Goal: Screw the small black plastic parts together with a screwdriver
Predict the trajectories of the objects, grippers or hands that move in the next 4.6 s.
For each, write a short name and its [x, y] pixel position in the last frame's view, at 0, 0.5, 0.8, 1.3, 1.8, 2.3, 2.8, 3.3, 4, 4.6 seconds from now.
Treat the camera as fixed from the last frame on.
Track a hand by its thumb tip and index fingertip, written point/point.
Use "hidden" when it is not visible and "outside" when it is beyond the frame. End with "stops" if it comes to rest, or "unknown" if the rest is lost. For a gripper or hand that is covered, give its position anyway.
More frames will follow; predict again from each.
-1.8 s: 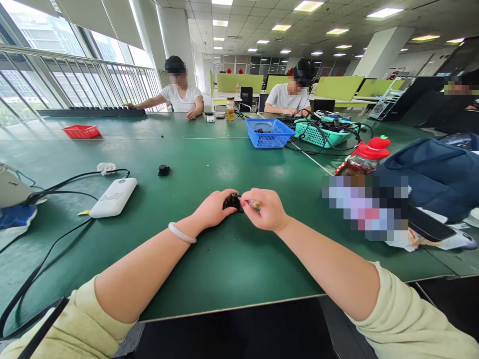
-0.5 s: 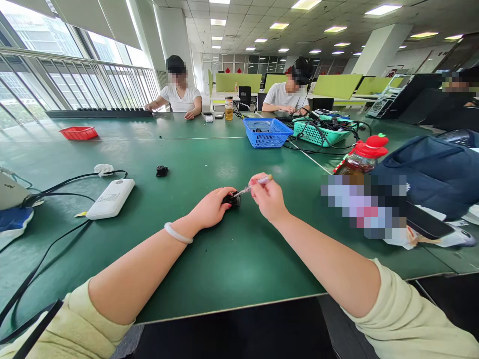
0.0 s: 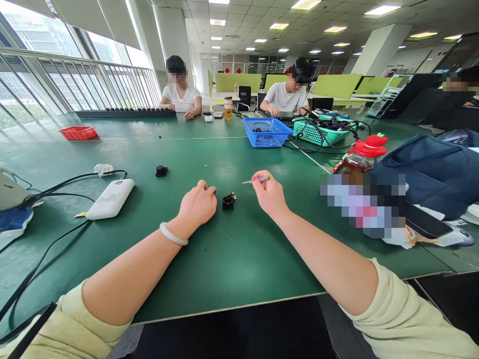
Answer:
clear-handled screwdriver: [257, 181] [251, 185] stops
small black plastic assembly: [228, 202] [228, 201] [226, 204] [208, 194] [164, 183] [159, 183] [150, 191] stops
left hand: [212, 194]/[214, 192] [229, 203]/[227, 187] [233, 208]/[233, 193] [210, 198]/[216, 195] [162, 191]/[170, 185] [161, 185]/[166, 180] [136, 174]/[145, 168] [137, 178]/[146, 172] [142, 181]/[151, 177] [146, 171]/[143, 182]
right hand: [253, 178]/[254, 182] [249, 181]/[249, 186] [245, 182]/[246, 188] [249, 179]/[250, 186] stops

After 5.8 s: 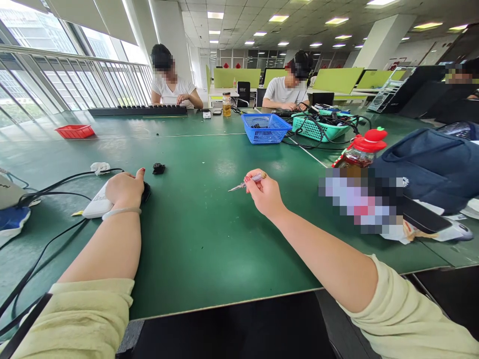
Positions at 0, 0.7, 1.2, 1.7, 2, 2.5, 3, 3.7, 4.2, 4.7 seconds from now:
left hand: [144, 170]/[138, 182] [150, 170]/[136, 182] [139, 180]/[138, 180] [144, 182]/[141, 179] [146, 182]/[143, 179] [146, 181]/[142, 179] [147, 183]/[144, 179] [153, 197]/[139, 193] [147, 187]/[146, 187] [149, 187]/[150, 174]

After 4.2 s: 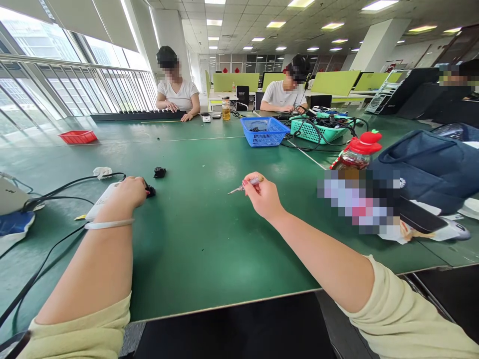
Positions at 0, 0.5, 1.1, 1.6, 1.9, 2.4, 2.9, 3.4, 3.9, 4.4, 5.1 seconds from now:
clear-handled screwdriver: [246, 185] [247, 185] [247, 185] [246, 184] [245, 186] [245, 190] [242, 194] [244, 196] [238, 219] [243, 213] [236, 226]
small black plastic assembly: [150, 190] [150, 189] [148, 189] [151, 191] [195, 196] [225, 203] stops
left hand: [148, 190]/[147, 190] [150, 191]/[151, 178] [147, 191]/[150, 177] [155, 195]/[151, 181] [194, 203]/[200, 192] [228, 207]/[234, 192] [230, 207]/[234, 195] [229, 207]/[234, 199] [227, 207]/[232, 201] stops
right hand: [243, 182]/[245, 189] [243, 181]/[245, 188] [243, 181]/[245, 188] [244, 180]/[245, 188] [242, 182]/[244, 190] [241, 189]/[242, 195] [236, 194]/[238, 199] [241, 196]/[242, 201] [232, 219]/[237, 223] [236, 211]/[238, 218] [227, 226]/[235, 227]

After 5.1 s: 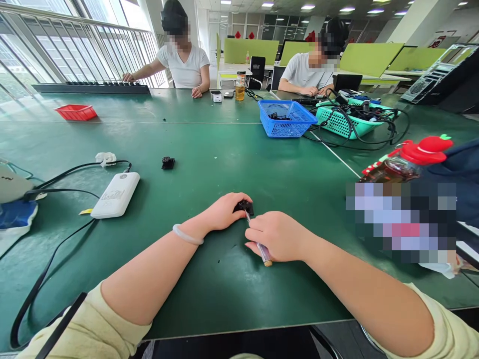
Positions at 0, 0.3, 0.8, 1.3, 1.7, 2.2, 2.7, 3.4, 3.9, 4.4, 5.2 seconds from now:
clear-handled screwdriver: [259, 241] [259, 235] [269, 211] [271, 210] [269, 214] [274, 210] [278, 210] [271, 211] [263, 217] [264, 221] [269, 216]
left hand: [243, 212]/[251, 204] [244, 213]/[253, 197] [246, 210]/[250, 199] [247, 209]/[249, 198] [245, 207]/[248, 198] [245, 208]/[248, 195] [245, 209]/[248, 195] [244, 209]/[247, 199] [243, 208]/[247, 198] [242, 208]/[247, 198] [243, 210]/[245, 201]
right hand: [249, 241]/[257, 242] [247, 239]/[256, 236] [260, 213]/[261, 213] [262, 210]/[263, 211] [260, 213]/[259, 215] [267, 208]/[267, 212] [270, 207]/[270, 212] [267, 211]/[265, 213] [256, 219]/[257, 220] [256, 220]/[258, 223] [261, 215]/[263, 220]

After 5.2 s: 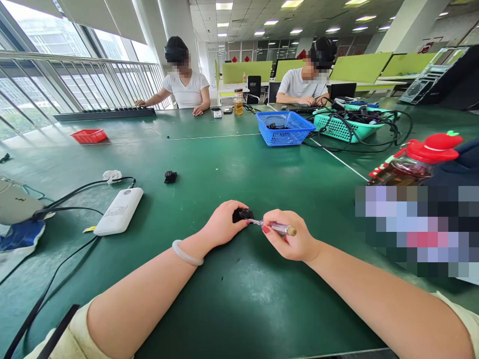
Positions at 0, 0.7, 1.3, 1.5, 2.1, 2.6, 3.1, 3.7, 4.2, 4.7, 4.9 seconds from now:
clear-handled screwdriver: [272, 226] [272, 228] [259, 252] [263, 242] [264, 237] [261, 240] [276, 216] [274, 221] [261, 245] [278, 217] [284, 201]
right hand: [264, 226]/[267, 231] [264, 228]/[267, 232] [249, 256]/[258, 251] [251, 257]/[258, 243] [252, 244]/[261, 241] [249, 249]/[257, 244] [267, 212]/[271, 223] [264, 219]/[268, 228] [249, 246]/[260, 247] [268, 214]/[271, 215] [275, 199]/[284, 203]

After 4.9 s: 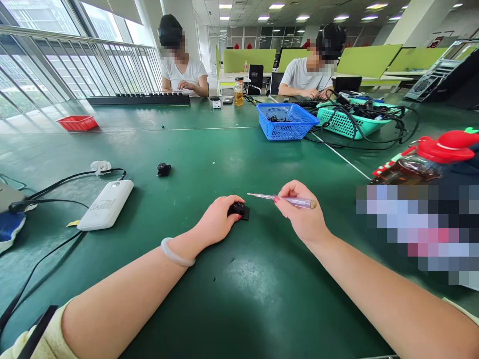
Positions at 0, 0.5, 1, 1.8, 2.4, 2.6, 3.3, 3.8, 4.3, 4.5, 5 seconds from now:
clear-handled screwdriver: [284, 199] [282, 201] [280, 196] [279, 194] [278, 195] [277, 197] [274, 198] [270, 225] [269, 232] [264, 239] [266, 240]
right hand: [274, 197]/[284, 201] [272, 199]/[283, 203] [271, 192]/[281, 196] [273, 190]/[278, 193] [273, 191]/[278, 194] [273, 192]/[278, 194] [274, 190]/[279, 196] [262, 227]/[260, 230] [261, 232]/[258, 235] [261, 237]/[254, 242] [262, 237]/[256, 242]

